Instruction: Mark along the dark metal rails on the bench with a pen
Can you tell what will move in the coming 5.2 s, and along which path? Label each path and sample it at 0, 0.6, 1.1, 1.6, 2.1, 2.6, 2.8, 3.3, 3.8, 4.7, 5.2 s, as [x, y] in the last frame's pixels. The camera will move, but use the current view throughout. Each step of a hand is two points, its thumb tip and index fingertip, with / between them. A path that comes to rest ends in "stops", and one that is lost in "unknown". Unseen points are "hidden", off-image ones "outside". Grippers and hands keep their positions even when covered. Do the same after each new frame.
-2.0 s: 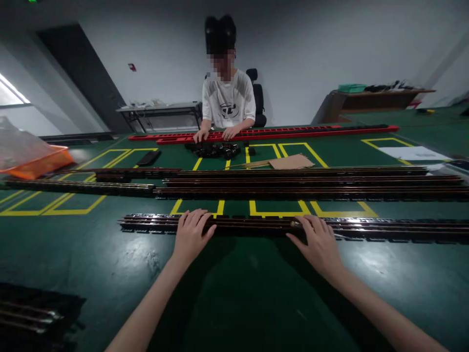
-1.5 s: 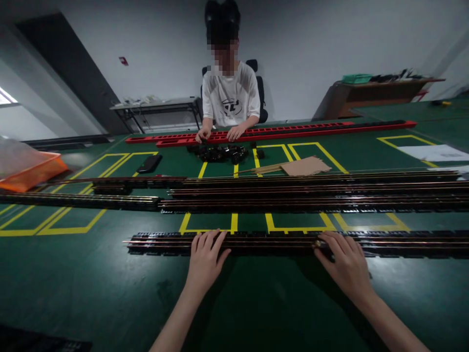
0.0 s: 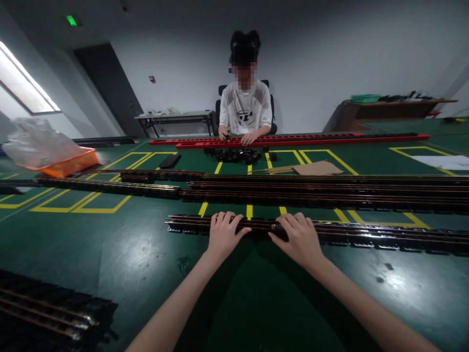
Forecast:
long dark rail strip with copper-colored rods: [315, 233] [314, 231] [311, 232] [293, 229] [272, 229] stops
purple marking pen: [303, 230] [273, 229] [275, 231] [276, 239] [198, 231] [191, 232] [190, 233] [193, 231] [196, 230] [200, 228] [200, 228]
left hand: [249, 226]/[242, 217] [221, 222]/[222, 214] [214, 222]/[214, 215] [178, 211]/[184, 207] [171, 210]/[178, 209] [172, 209]/[178, 209] [172, 209]/[178, 208] [173, 209]/[180, 210] [173, 209]/[181, 210] [176, 210]/[183, 211] [177, 210]/[185, 212]
right hand: [272, 230]/[276, 223] [272, 227]/[272, 220] [275, 229]/[270, 223] [265, 225]/[255, 224] [185, 227]/[182, 232] [174, 231]/[175, 230] [175, 233]/[175, 230] [180, 228]/[179, 229] [183, 229]/[183, 229] [187, 225]/[187, 227] [185, 225]/[186, 227]

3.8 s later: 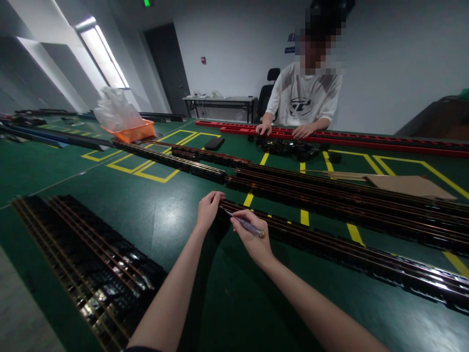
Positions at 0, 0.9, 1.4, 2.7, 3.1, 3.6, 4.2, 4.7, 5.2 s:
purple marking pen: [245, 224] [251, 223] [251, 224] [266, 230] [269, 232] [272, 232] [275, 232] stops
left hand: [219, 194]/[225, 196] [221, 195]/[227, 198] [222, 196]/[228, 199] [222, 197]/[230, 200] [222, 196]/[229, 200] [225, 197]/[230, 200] [226, 199]/[231, 202] [226, 209]/[235, 204] [228, 212]/[241, 205]
right hand: [233, 219]/[231, 219] [238, 216]/[236, 218] [236, 216]/[235, 218] [249, 223]/[246, 223] [253, 223]/[250, 225] [254, 223]/[253, 225] [256, 223]/[255, 225] stops

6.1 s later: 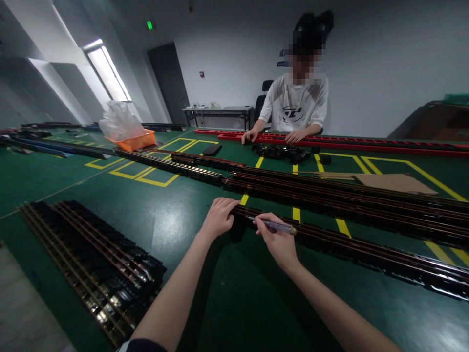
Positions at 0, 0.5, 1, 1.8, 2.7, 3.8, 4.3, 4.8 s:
long dark rail strip with copper-colored rods: [326, 240] [329, 242] [332, 242] [333, 243] [334, 239] [343, 233] [336, 232] [336, 231]
purple marking pen: [273, 225] [280, 231] [284, 233] [291, 233] [287, 224] [277, 211] [282, 216] [292, 221]
left hand: [229, 215]/[242, 203] [239, 217]/[242, 205] [240, 214]/[242, 205] [240, 214]/[248, 208] [238, 211]/[246, 205] [232, 204]/[241, 200] stops
right hand: [256, 218]/[254, 222] [264, 225]/[260, 226] [267, 226]/[263, 227] [272, 225]/[269, 226] [268, 218]/[267, 221] [260, 208]/[260, 210] [265, 211]/[263, 213] [275, 215]/[272, 215]

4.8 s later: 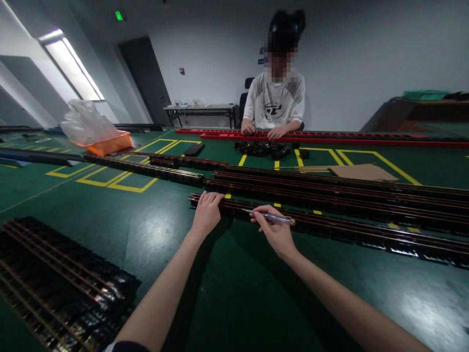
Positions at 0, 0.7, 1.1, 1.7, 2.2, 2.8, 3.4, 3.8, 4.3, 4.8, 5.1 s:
purple marking pen: [270, 217] [267, 219] [273, 218] [272, 219] [272, 217] [273, 217] [276, 218] [277, 218] [279, 218] stops
left hand: [214, 206]/[225, 198] [230, 208]/[230, 198] [229, 208]/[229, 198] [229, 208]/[229, 198] [226, 206]/[230, 198] [218, 205]/[230, 197] [221, 208]/[230, 198] [233, 210]/[229, 198] stops
right hand: [254, 213]/[252, 214] [251, 216]/[249, 216] [255, 213]/[254, 215] [255, 214]/[254, 214] [254, 214]/[254, 215] [257, 212]/[255, 214] [258, 213]/[258, 215] [258, 213]/[257, 215] [260, 212]/[260, 215] stops

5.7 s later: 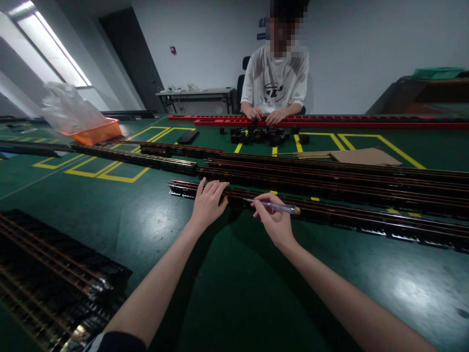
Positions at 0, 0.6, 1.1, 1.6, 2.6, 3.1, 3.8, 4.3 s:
left hand: [224, 196]/[229, 184] [214, 194]/[228, 185] [213, 196]/[227, 186] [229, 199]/[227, 186] [227, 196]/[229, 186] [223, 195]/[230, 186] [216, 196]/[229, 187] [223, 199]/[229, 188]

